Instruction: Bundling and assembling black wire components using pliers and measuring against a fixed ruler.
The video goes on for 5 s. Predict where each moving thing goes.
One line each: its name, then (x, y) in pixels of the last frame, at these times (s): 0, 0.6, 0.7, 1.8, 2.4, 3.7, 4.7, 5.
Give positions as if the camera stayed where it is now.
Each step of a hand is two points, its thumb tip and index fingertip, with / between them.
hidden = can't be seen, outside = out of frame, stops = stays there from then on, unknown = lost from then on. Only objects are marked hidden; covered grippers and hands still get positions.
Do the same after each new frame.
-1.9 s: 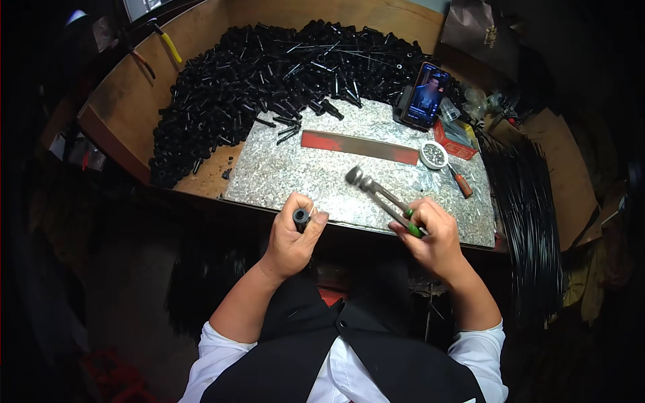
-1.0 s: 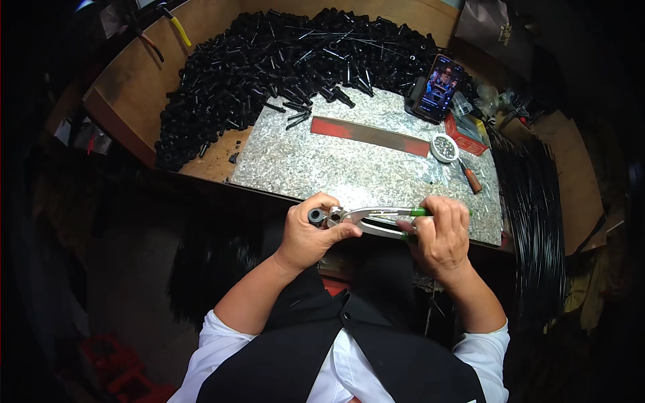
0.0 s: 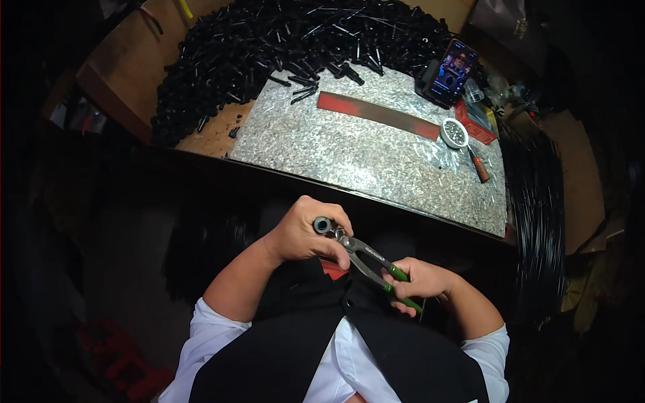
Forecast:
green-handled pliers: (375, 269) (372, 244) (370, 243) (441, 115) (437, 113) (358, 226) (353, 228) (357, 237)
black rib assembly with tubular plastic hub: (321, 226) (321, 222) (318, 221) (313, 231) (316, 228) (311, 222) stops
left hand: (344, 273)/(347, 231) (347, 267)/(351, 213) (346, 262)/(349, 211) (345, 264)/(340, 201) (349, 260)/(341, 199) (341, 249)/(329, 183) stops
right hand: (390, 289)/(389, 288) (400, 263)/(376, 235) (393, 262)/(374, 240) (454, 136)/(459, 134) (447, 130)/(454, 129) (327, 231)/(327, 221) stops

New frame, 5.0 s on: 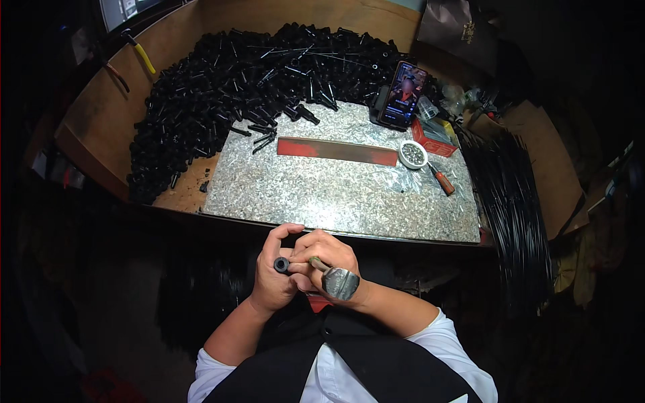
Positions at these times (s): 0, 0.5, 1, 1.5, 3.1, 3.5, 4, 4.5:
green-handled pliers: (329, 274) (329, 277) (307, 274) (299, 285) (330, 255) (327, 238) (345, 263) (352, 252)
black rib assembly with tubular plastic hub: (281, 265) (280, 266) (280, 265) (285, 267) (280, 262) (263, 259) (263, 256) (274, 259)
left hand: (312, 287)/(296, 225) (314, 268)/(295, 227) (317, 276)/(296, 226) (317, 287)/(300, 227) (317, 280)/(299, 224) (292, 284)/(282, 220) (299, 282)/(296, 241) (319, 276)/(300, 236)
right hand: (297, 271)/(295, 261) (295, 273)/(293, 264) (302, 267)/(302, 258) (303, 273)/(306, 261) (301, 267)/(297, 258) (309, 277)/(307, 252) (361, 270)/(329, 243) (367, 256)/(335, 234)

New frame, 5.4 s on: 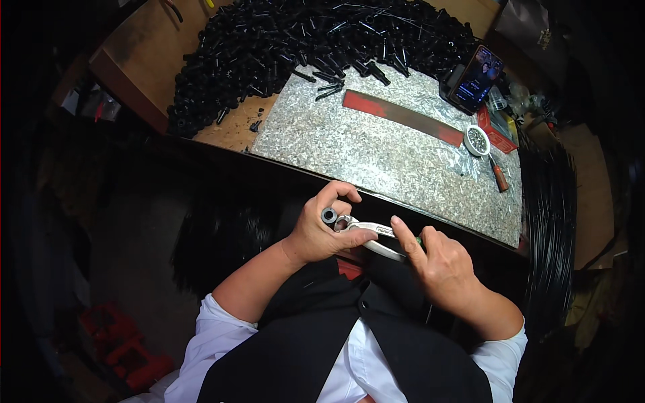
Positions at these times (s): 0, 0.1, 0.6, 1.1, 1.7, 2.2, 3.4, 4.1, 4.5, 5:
green-handled pliers: (388, 241) (387, 244) (413, 215) (413, 177) (417, 170) (424, 177) stops
black rib assembly with tubular plastic hub: (329, 217) (328, 217) (155, 198) hidden hidden hidden hidden hidden hidden hidden
bundle of thin black umbrella ribs: hidden hidden hidden hidden hidden hidden (565, 200) (594, 183) (539, 135) (417, 113)
left hand: (372, 238)/(355, 197) (370, 237)/(358, 201) (44, 205)/(82, 122) (191, 175)/(201, 170) (221, 202)/(219, 179) (242, 205)/(255, 186) (269, 211)/(278, 199) (297, 216)/(307, 202) (442, 224)/(442, 149) (419, 123)/(415, 66)
right hand: (420, 252)/(398, 218) (418, 257)/(396, 219) (423, 244)/(421, 196) (421, 192)/(427, 158) (441, 201)/(449, 176) (528, 229)/(542, 215) (562, 200)/(567, 196) (591, 192)/(607, 173) (546, 160)/(559, 132) (432, 189)/(442, 130)

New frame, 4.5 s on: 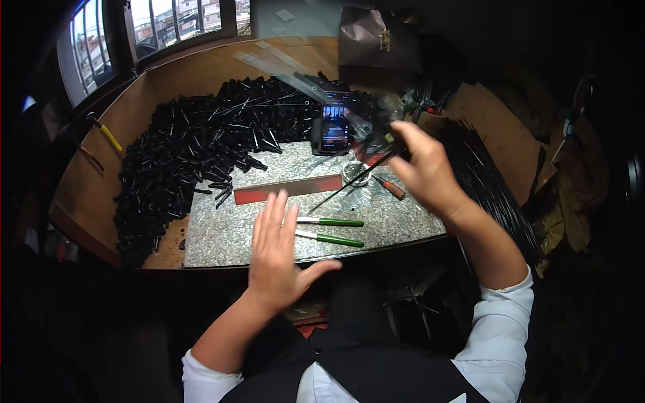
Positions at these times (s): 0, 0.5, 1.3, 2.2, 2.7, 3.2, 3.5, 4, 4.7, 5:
green-handled pliers: (317, 229) (317, 229) (317, 229) (317, 229) (363, 213) stops
bundle of thin black umbrella ribs: (375, 141) (254, 198) (229, 201) (205, 204) (219, 183) (265, 177) (275, 233) (289, 230) (290, 224) (285, 221)
left hand: (328, 262)/(290, 210) (265, 202)/(241, 164) (251, 195)/(254, 180) (213, 189)/(215, 178) (241, 167)/(246, 161) (285, 177)/(291, 160) (274, 258)/(298, 229) (303, 275)/(309, 238) (310, 272)/(299, 225) (309, 272)/(296, 224)
right hand: (394, 155)/(392, 123) (287, 245)/(276, 200) (283, 203)/(271, 190) (352, 214)/(355, 197) (347, 235)/(339, 216) (292, 267)/(296, 274) (293, 287)/(297, 289) (304, 281)/(301, 273) (322, 287)/(318, 275) (335, 219)/(329, 208)

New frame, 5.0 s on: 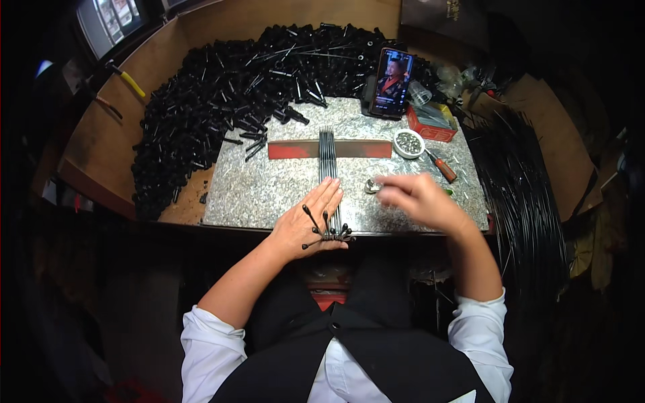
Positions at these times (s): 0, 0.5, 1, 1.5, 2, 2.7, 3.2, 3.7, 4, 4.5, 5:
right hand: (386, 194)/(381, 180) (446, 122)/(443, 122) (445, 124)/(441, 122) (451, 122)/(448, 122) (392, 130)/(376, 120) (362, 138)/(349, 129) (363, 138)/(349, 129) (359, 137)/(345, 128) (360, 135)/(359, 133) (355, 131)/(355, 129) (445, 121)/(444, 122)

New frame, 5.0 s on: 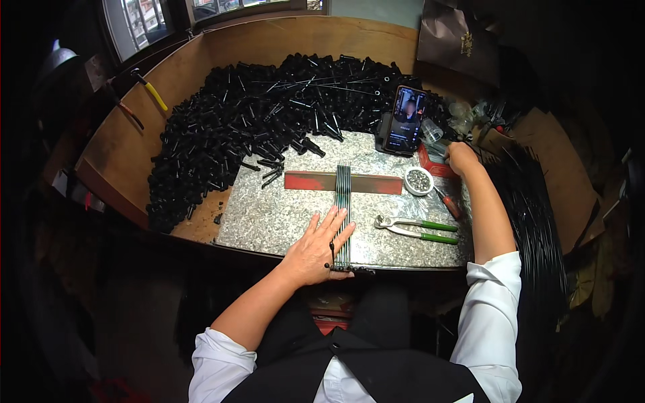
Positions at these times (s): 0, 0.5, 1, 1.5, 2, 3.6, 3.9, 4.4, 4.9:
right hand: (452, 156)/(451, 157) (456, 153)/(453, 151) (378, 172)/(368, 165) (377, 171)/(369, 164) (375, 170)/(373, 169) (373, 169)/(369, 166) (371, 168)/(368, 166) (368, 167)/(360, 162) (365, 167)/(358, 163)

